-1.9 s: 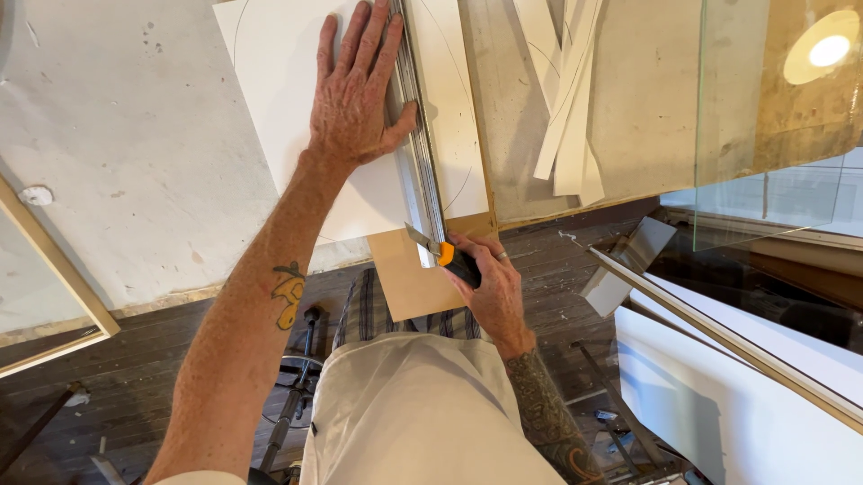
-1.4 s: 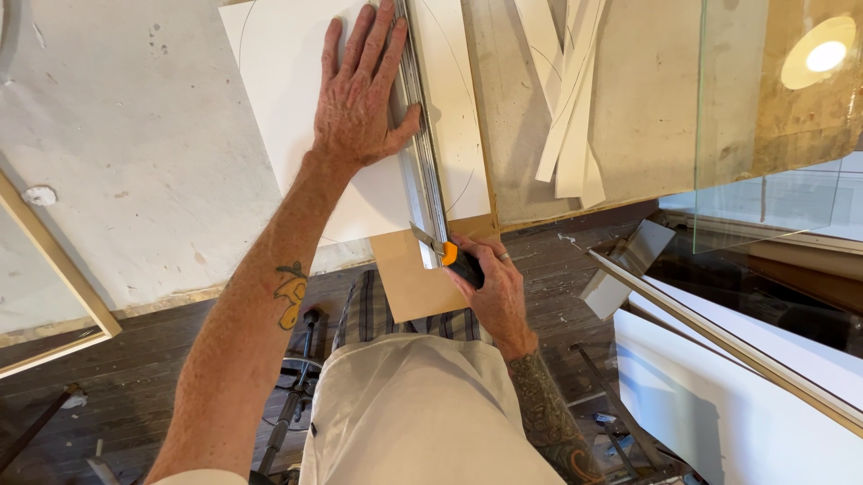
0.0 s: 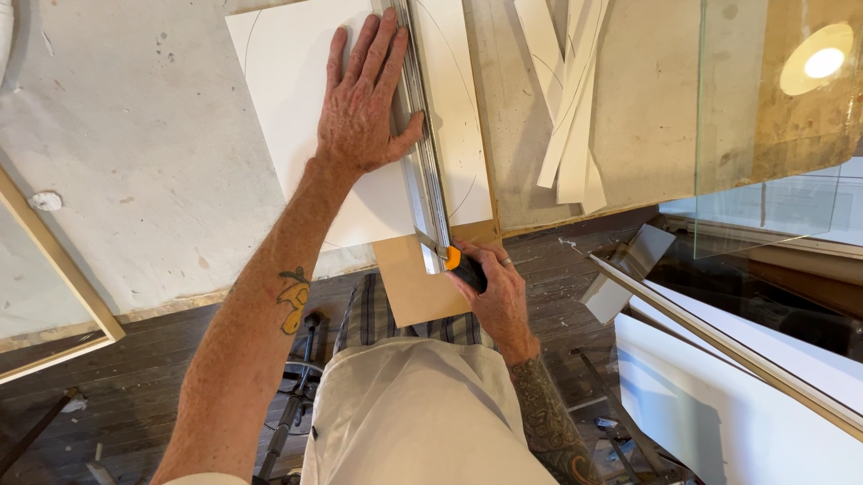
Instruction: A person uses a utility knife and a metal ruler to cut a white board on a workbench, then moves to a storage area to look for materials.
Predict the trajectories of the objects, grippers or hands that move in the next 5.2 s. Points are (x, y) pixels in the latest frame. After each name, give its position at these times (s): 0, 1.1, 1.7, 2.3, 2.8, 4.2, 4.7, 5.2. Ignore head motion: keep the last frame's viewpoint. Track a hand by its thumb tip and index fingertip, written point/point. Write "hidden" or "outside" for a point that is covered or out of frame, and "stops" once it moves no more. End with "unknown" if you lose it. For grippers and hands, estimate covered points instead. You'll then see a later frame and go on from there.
black and yellow utility knife: (458, 263) (456, 263) (457, 262) (464, 287) (478, 190) outside outside outside
metal ruler: (417, 132) (415, 129) (415, 131) (416, 131) (412, 123) (409, 108) stops
left hand: (421, 113)/(404, 32) (429, 179)/(406, 32) stops
right hand: (445, 276)/(461, 248) (444, 277)/(458, 246) (445, 278)/(459, 249) (463, 299)/(469, 266) (477, 211)/(477, 176) outside outside outside

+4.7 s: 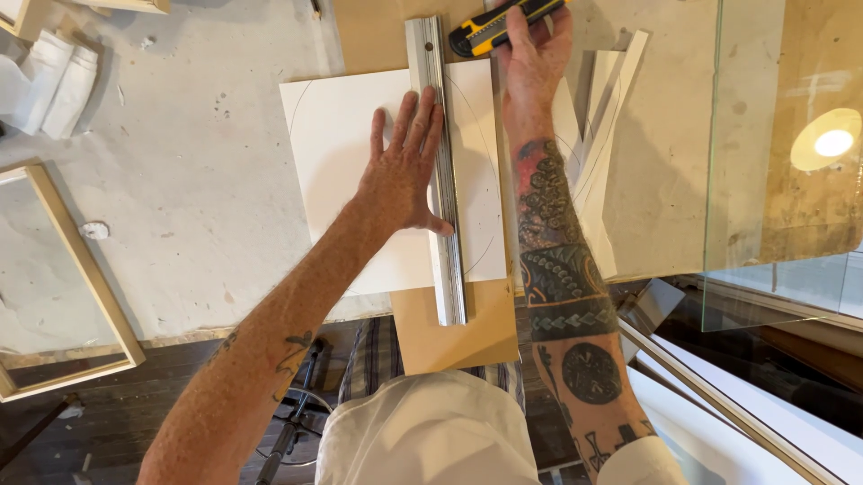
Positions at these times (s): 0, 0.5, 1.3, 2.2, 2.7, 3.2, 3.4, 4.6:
black and yellow utility knife: (506, 19) (529, 56) (471, 137) (501, 329) (464, 109) (500, 169) (481, 197) (448, 110)
metal ruler: (440, 171) (439, 170) (440, 169) (442, 189) (440, 172) stops
left hand: (450, 235)/(439, 110) (450, 236)/(439, 107) (454, 236)/(442, 108) (450, 239)/(439, 109) (451, 237)/(443, 111) (457, 238)/(443, 108) (454, 233)/(442, 109) (450, 247)/(452, 129)
right hand: (514, 12)/outside (521, 52)/(541, 11) (464, 162)/(475, 113) (499, 346)/(498, 319) (463, 148)/(476, 85) (466, 204)/(506, 158) (448, 237)/(485, 190) (447, 138)/(457, 86)

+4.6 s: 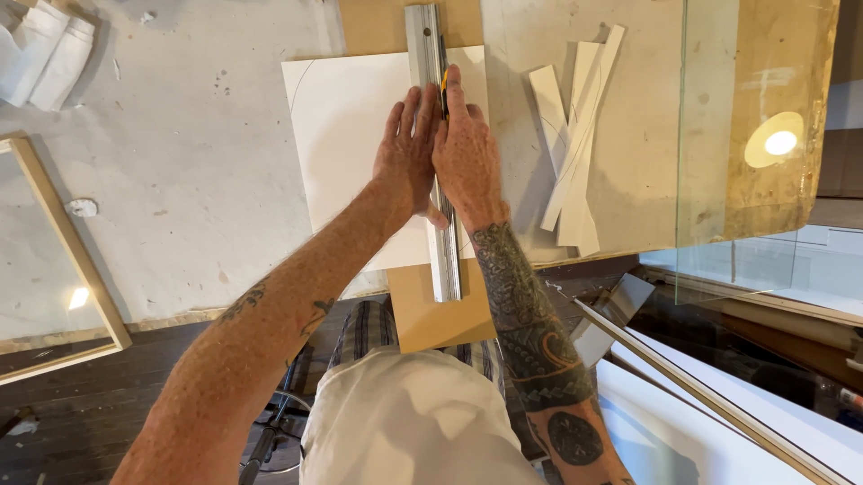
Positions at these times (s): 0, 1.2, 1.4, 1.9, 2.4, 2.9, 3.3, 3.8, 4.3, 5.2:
black and yellow utility knife: (445, 89) (459, 249) (464, 290) (488, 223) (629, 211) (653, 189) (638, 209) stops
metal ruler: (436, 152) (437, 161) (437, 163) (440, 160) (437, 163) (433, 164) (433, 164) (440, 168) (432, 172) (432, 172)
white board with pencil arcs: (379, 162) (379, 162) (379, 162) (379, 162) (379, 162) (367, 163) (367, 161) (371, 154) (313, 238) (115, 394)
wide white offcut strip: hidden hidden hidden (473, 160) (593, 134) (605, 137) stops
left hand: (442, 227)/(445, 112) (440, 234)/(439, 103) (440, 233)/(438, 104) (447, 236)/(442, 111) (452, 222)/(441, 110) (348, 232)/(298, 196) (342, 234)/(298, 205) (313, 208)/(308, 192) (221, 370)/(206, 334) outside
right hand: (445, 115)/(455, 66) (459, 279)/(472, 236) (465, 321)/(472, 276) (484, 247)/(497, 225) (584, 221)/(609, 215) (642, 200)/(667, 193) (427, 250)/(466, 215) (445, 264)/(468, 239) (408, 286)/(406, 264) (80, 434)/(83, 443)

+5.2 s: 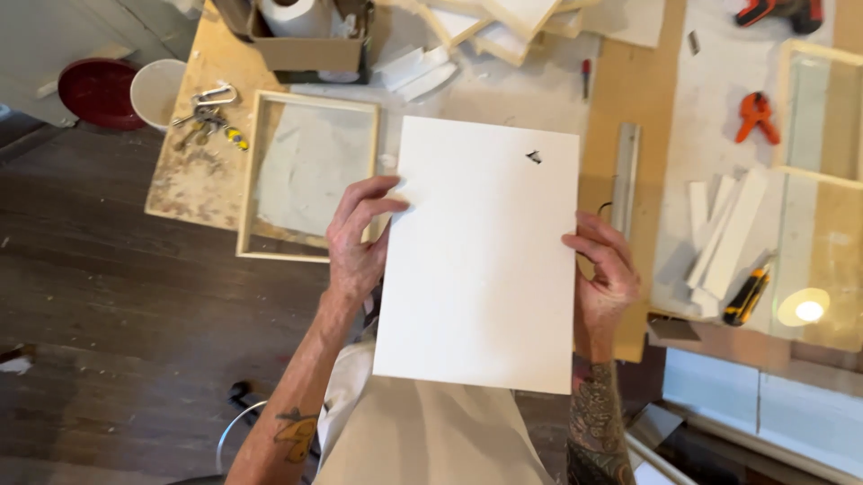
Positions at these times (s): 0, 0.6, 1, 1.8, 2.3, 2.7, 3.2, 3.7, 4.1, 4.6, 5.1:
white board with pencil arcs: (483, 253) (426, 175) (390, 188) (319, 176) (312, 174) (316, 181) (401, 208) outside outside stops
light wooden picture frame with glass: (309, 176) (309, 176) (309, 176) (309, 176) (315, 176) (318, 182) (401, 209) outside outside stops
wide white offcut strip: (736, 234) (736, 234) (736, 234) (736, 234) (736, 234) (736, 234) (736, 234) (736, 234) (736, 234) (736, 234) (748, 221)
bunch of narrow white strips: (712, 240) (712, 240) (712, 240) (712, 240) (712, 240) (712, 240) (712, 240) (712, 240) (712, 240) (712, 240) (722, 223)
left hand: (409, 210)/(406, 205) (328, 215)/(326, 185) (291, 219)/(302, 197) (249, 216)/(247, 192) (255, 215)/(252, 187) (254, 199)/(251, 187) (328, 212)/(327, 193) outside outside (476, 109)/(475, 95) (477, 286)/(470, 278)
right hand: (555, 238)/(565, 239) (479, 237)/(486, 221) (445, 224)/(447, 211) (361, 192)/(377, 179) (352, 200)/(358, 178) (362, 201)/(370, 193) (458, 230)/(462, 220) outside outside (604, 153)/(614, 149) (698, 271)/(731, 256)

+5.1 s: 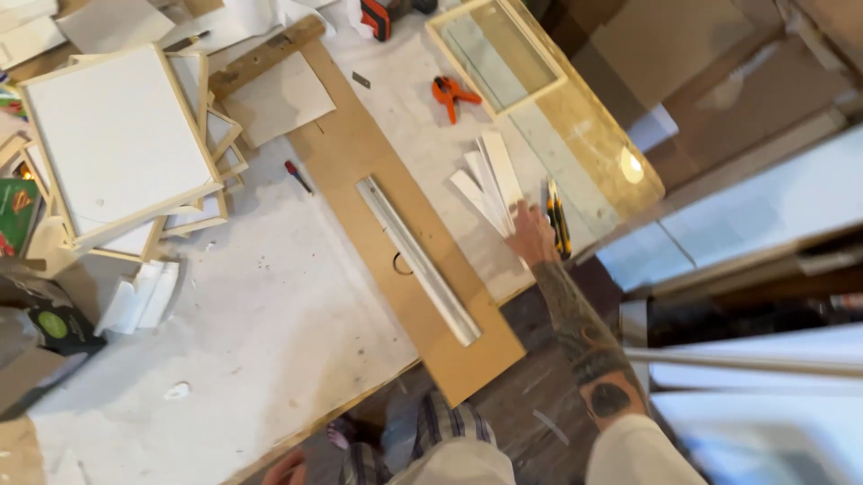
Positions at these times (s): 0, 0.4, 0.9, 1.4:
wide white offcut strip: (503, 178) (513, 182) (426, 454) outside
bunch of narrow white strips: (488, 193) (512, 185) (425, 457) outside
left hand: (317, 446)/(315, 436) (423, 467)/(417, 450) outside outside
right hand: (508, 239)/(516, 211) (516, 232)/(528, 197) (470, 462)/(435, 425) outside

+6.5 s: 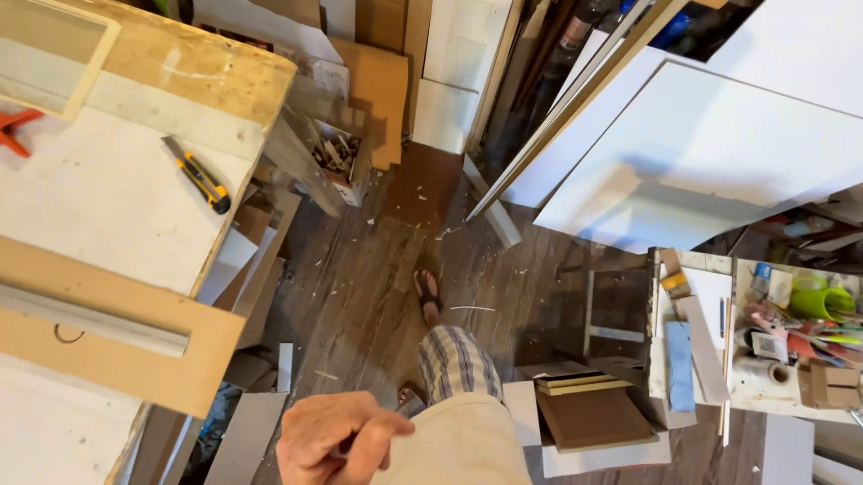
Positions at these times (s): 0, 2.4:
brown cardboard sheet: (371, 101) (313, 48)
left hand: (392, 410)/(416, 426) (346, 92)/(340, 78)
right hand: (806, 432)/(788, 391) (404, 220)/(399, 221)

